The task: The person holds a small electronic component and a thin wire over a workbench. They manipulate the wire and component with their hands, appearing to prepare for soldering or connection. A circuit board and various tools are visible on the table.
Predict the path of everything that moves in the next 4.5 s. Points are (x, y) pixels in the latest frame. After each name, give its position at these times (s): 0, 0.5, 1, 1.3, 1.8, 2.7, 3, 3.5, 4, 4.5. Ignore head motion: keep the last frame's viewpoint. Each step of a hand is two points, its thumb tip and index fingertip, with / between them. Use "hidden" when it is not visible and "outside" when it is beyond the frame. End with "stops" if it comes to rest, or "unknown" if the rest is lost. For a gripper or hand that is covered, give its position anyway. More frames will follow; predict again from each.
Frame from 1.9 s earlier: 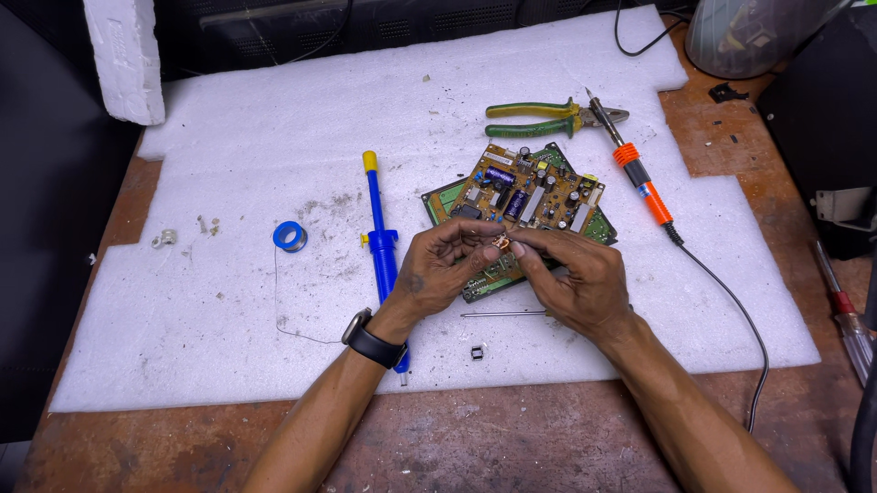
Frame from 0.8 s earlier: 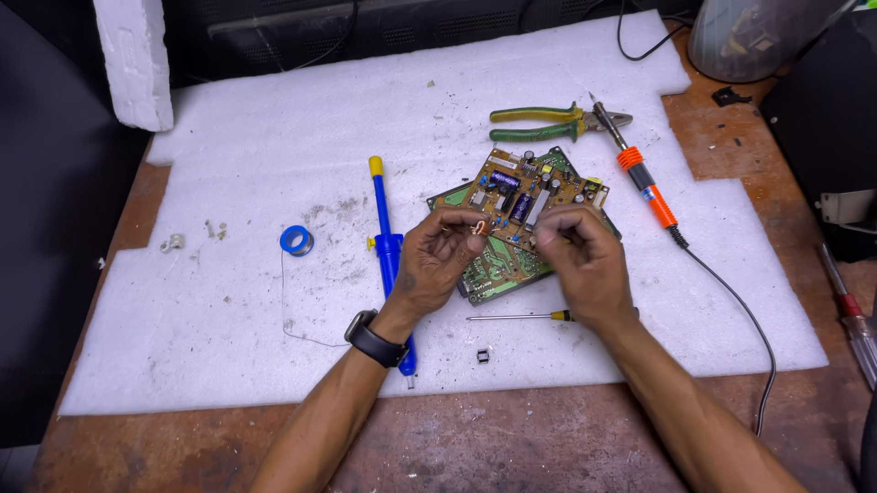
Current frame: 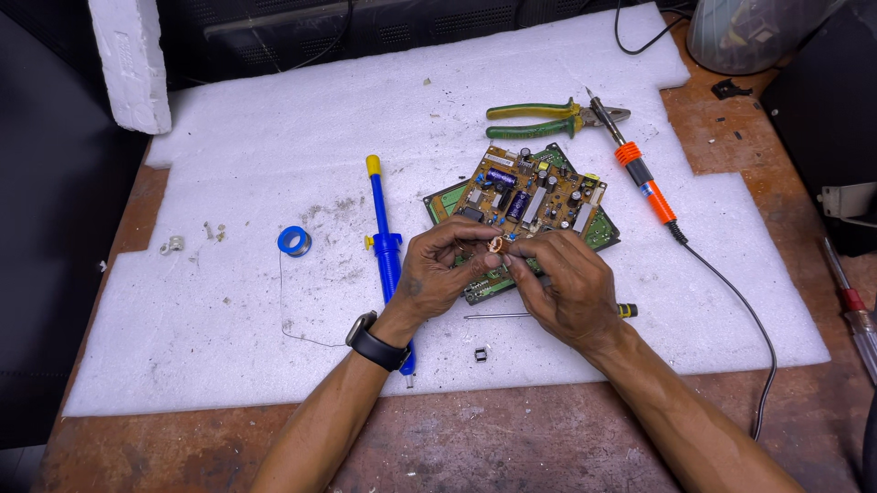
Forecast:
small copper-wound coil: (495, 244) (498, 246) (502, 247) (501, 248) (514, 261) (485, 227) (472, 218) (488, 234) (498, 243) (494, 241)
thin copper wire: hidden hidden hidden hidden hidden (530, 251) (518, 237) hidden hidden hidden
left hand: (503, 257)/(497, 229) (502, 257)/(504, 230) (505, 260)/(503, 233) (501, 256)/(501, 231) (512, 271)/(517, 244) (482, 238)/(487, 217) (470, 228)/(474, 208) (489, 243)/(490, 220) (503, 252)/(504, 228) (499, 251)/(497, 223)
right hand: (512, 257)/(507, 255) (503, 257)/(502, 234) (532, 246)/(519, 245) (506, 267)/(515, 270) (501, 276)/(534, 296) (607, 239)/(586, 281) (555, 251)/(549, 233) (506, 250)/(501, 250) (507, 261)/(515, 208) (526, 249)/(515, 247)

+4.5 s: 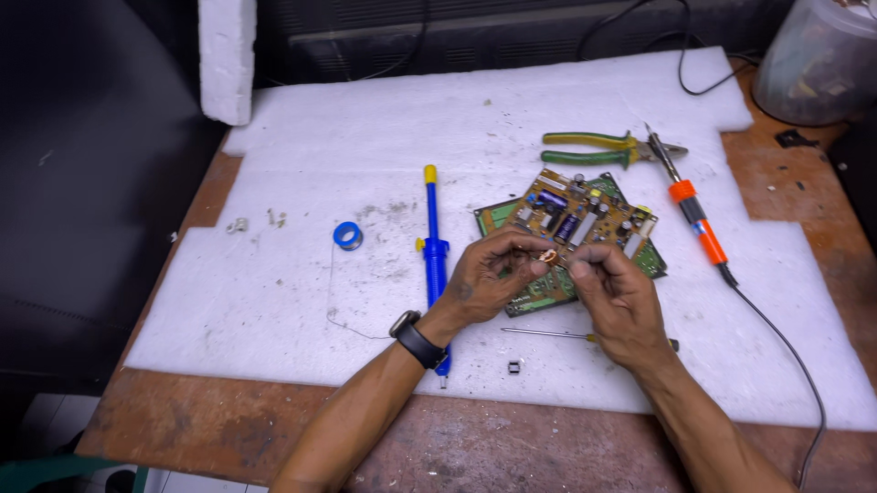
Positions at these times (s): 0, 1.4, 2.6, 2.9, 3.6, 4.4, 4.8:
small copper-wound coil: (547, 256) (523, 231) (553, 262) (549, 254) (550, 258) stops
left hand: (551, 266)/(552, 240) (522, 246)/(525, 226) (557, 272)/(557, 247) (548, 261)/(551, 239) (549, 267)/(552, 246) stops
right hand: (576, 268)/(566, 265) (598, 283)/(610, 301) (554, 273)/(549, 270) (547, 278)/(542, 273) (558, 274)/(553, 271) (556, 272)/(551, 269) (573, 260)/(564, 245)

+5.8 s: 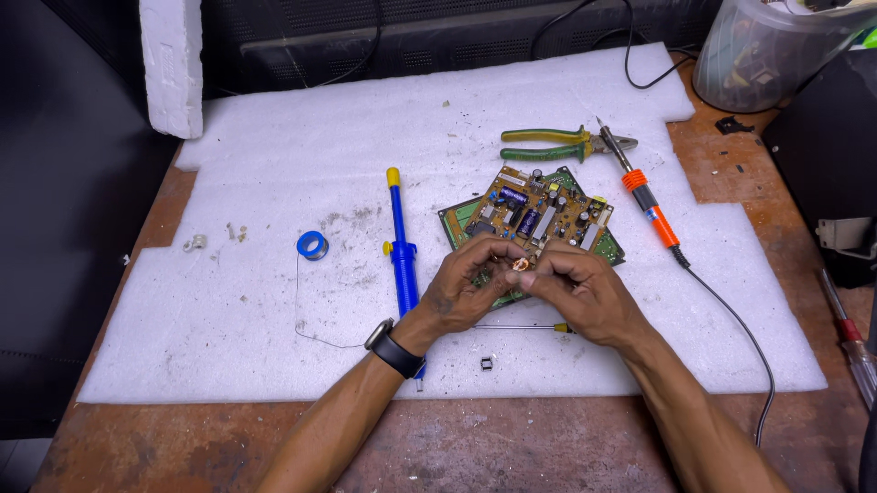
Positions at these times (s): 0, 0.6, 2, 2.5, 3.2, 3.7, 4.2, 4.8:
small copper-wound coil: (521, 264) (510, 253) (502, 248) (510, 255) (525, 268) (512, 255) (500, 245) (504, 249)
left hand: (519, 273)/(523, 251) (508, 261)/(514, 241) (501, 256)/(501, 237) (509, 262)/(508, 242) (523, 277)/(524, 256) (510, 264)/(511, 244) (500, 257)/(499, 235) (507, 258)/(505, 237)
right hand: (524, 278)/(538, 299) (599, 255)/(580, 270) (521, 274)/(518, 259) (515, 277)/(524, 240) (525, 274)/(541, 285) (594, 267)/(590, 275) (533, 273)/(536, 218) (522, 263)/(513, 260)

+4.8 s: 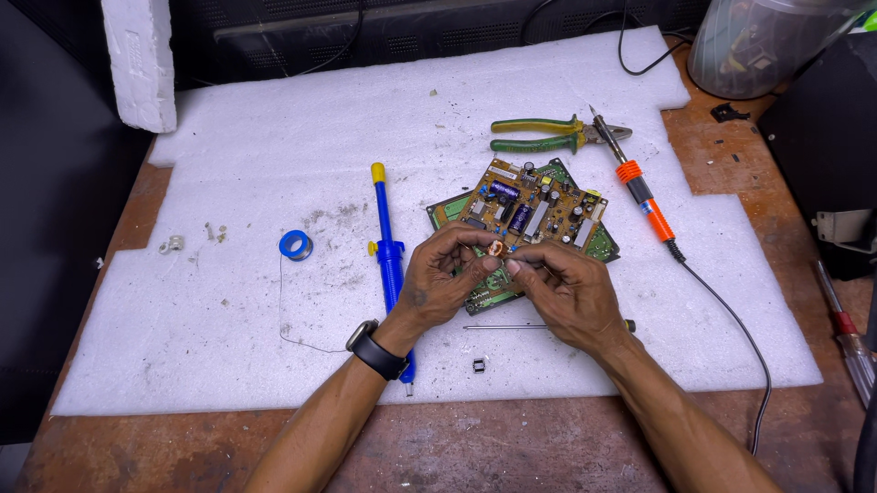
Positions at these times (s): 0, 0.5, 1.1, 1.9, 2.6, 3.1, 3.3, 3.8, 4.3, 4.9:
small copper-wound coil: (495, 248) (499, 251) (507, 259) (496, 247) (496, 249) (500, 250) (503, 253) (502, 255) (509, 247) (520, 252)
thin copper wire: hidden hidden hidden hidden hidden hidden (505, 279) (475, 287) (496, 251) (502, 251)
left hand: (498, 257)/(495, 235) (499, 260)/(496, 237) (508, 267)/(507, 244) (497, 257)/(494, 240) (496, 258)/(493, 235) (498, 256)/(499, 237) (490, 252)/(500, 246) (480, 240)/(493, 241) (484, 246)/(484, 236) (488, 253)/(488, 248)
right hand: (514, 263)/(504, 259) (515, 270)/(525, 224) (527, 266)/(519, 268) (681, 263)/(654, 276) (519, 267)/(509, 262) (516, 265)/(511, 257) (523, 262)/(517, 259) (522, 261)/(516, 257) (535, 243)/(530, 239) (522, 265)/(519, 238)

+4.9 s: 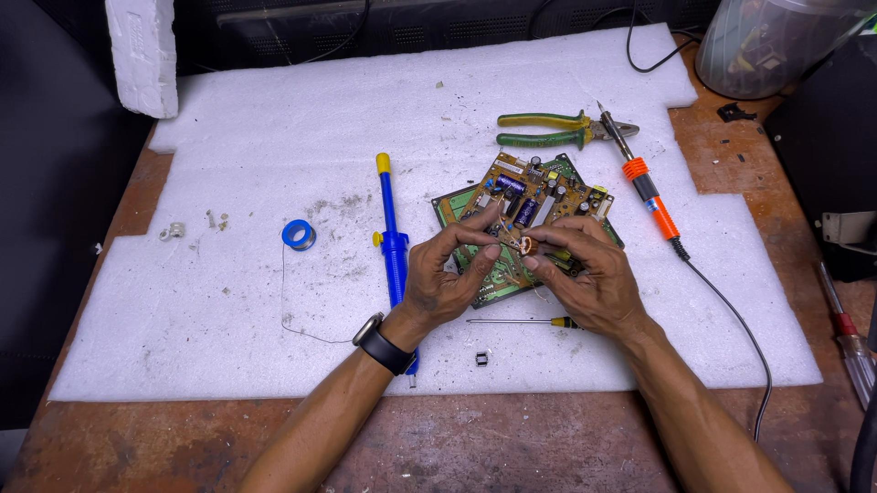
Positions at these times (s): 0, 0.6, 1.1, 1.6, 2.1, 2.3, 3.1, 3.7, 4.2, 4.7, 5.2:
small copper-wound coil: (528, 245) (525, 249) (547, 257) (514, 238) (480, 217) (489, 222) (512, 249) (511, 239) (512, 240) (515, 245) (506, 240)
thin copper wire: (510, 244) (515, 268) (529, 255) (530, 283) (440, 282) (437, 279) (514, 277) (451, 272) (457, 257) (459, 303) (462, 301)
left hand: (497, 245)/(496, 240) (491, 241)/(492, 234) (501, 252)/(516, 246) (538, 311)/(536, 260) (478, 225)/(487, 202) (484, 226)/(497, 209) (516, 265)/(485, 195) (503, 242)/(505, 229) (505, 243)/(506, 229) (516, 261)/(513, 232) (507, 254)/(502, 228)
right hand: (529, 258)/(527, 231) (529, 256)/(526, 236) (558, 245)/(540, 271) (542, 275)/(556, 301) (603, 218)/(648, 188) (543, 246)/(531, 239) (516, 259)/(517, 249) (525, 255)/(524, 250) (522, 258)/(519, 254) (523, 255)/(522, 253) (518, 263)/(536, 242)

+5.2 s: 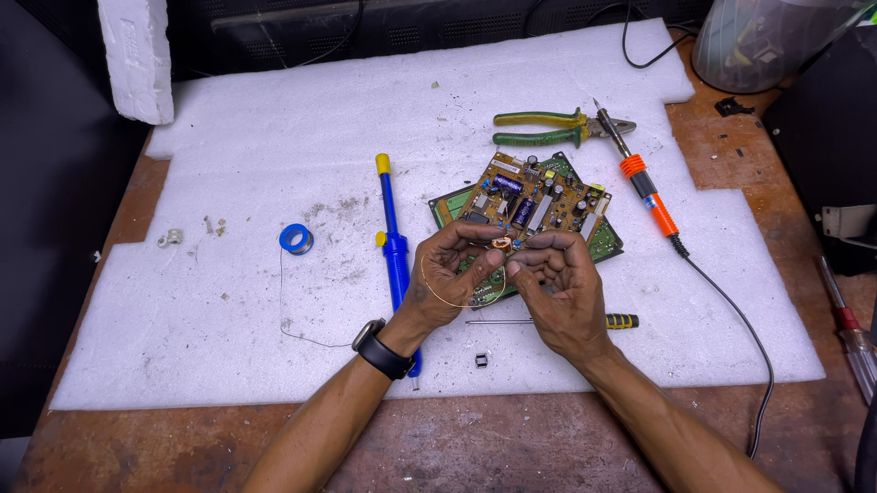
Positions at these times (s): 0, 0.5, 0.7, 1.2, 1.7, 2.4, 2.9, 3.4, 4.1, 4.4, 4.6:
small copper-wound coil: (502, 242) (514, 252) (506, 245) (518, 259) (509, 251) (507, 251) (471, 221) (496, 240) (500, 241) (506, 242) (508, 244)
thin copper wire: (459, 304) (481, 304) (461, 307) (466, 295) (457, 295) (448, 304) (491, 248) (475, 287) (462, 289) stops
left hand: (503, 256)/(498, 231) (512, 264)/(511, 238) (504, 257)/(502, 234) (525, 276)/(517, 243) (512, 258)/(514, 233) (504, 255)/(511, 230) (468, 226)/(475, 203) (498, 247)/(502, 220) (503, 245)/(509, 223) stops
right hand: (514, 265)/(532, 244) (510, 270)/(527, 238) (516, 263)/(517, 233) (531, 259)/(531, 251) (513, 273)/(522, 263) (523, 288)/(533, 301) (543, 315)/(551, 332) (512, 262)/(509, 251) (506, 264)/(501, 258) (518, 256)/(510, 254) (517, 256)/(511, 254)

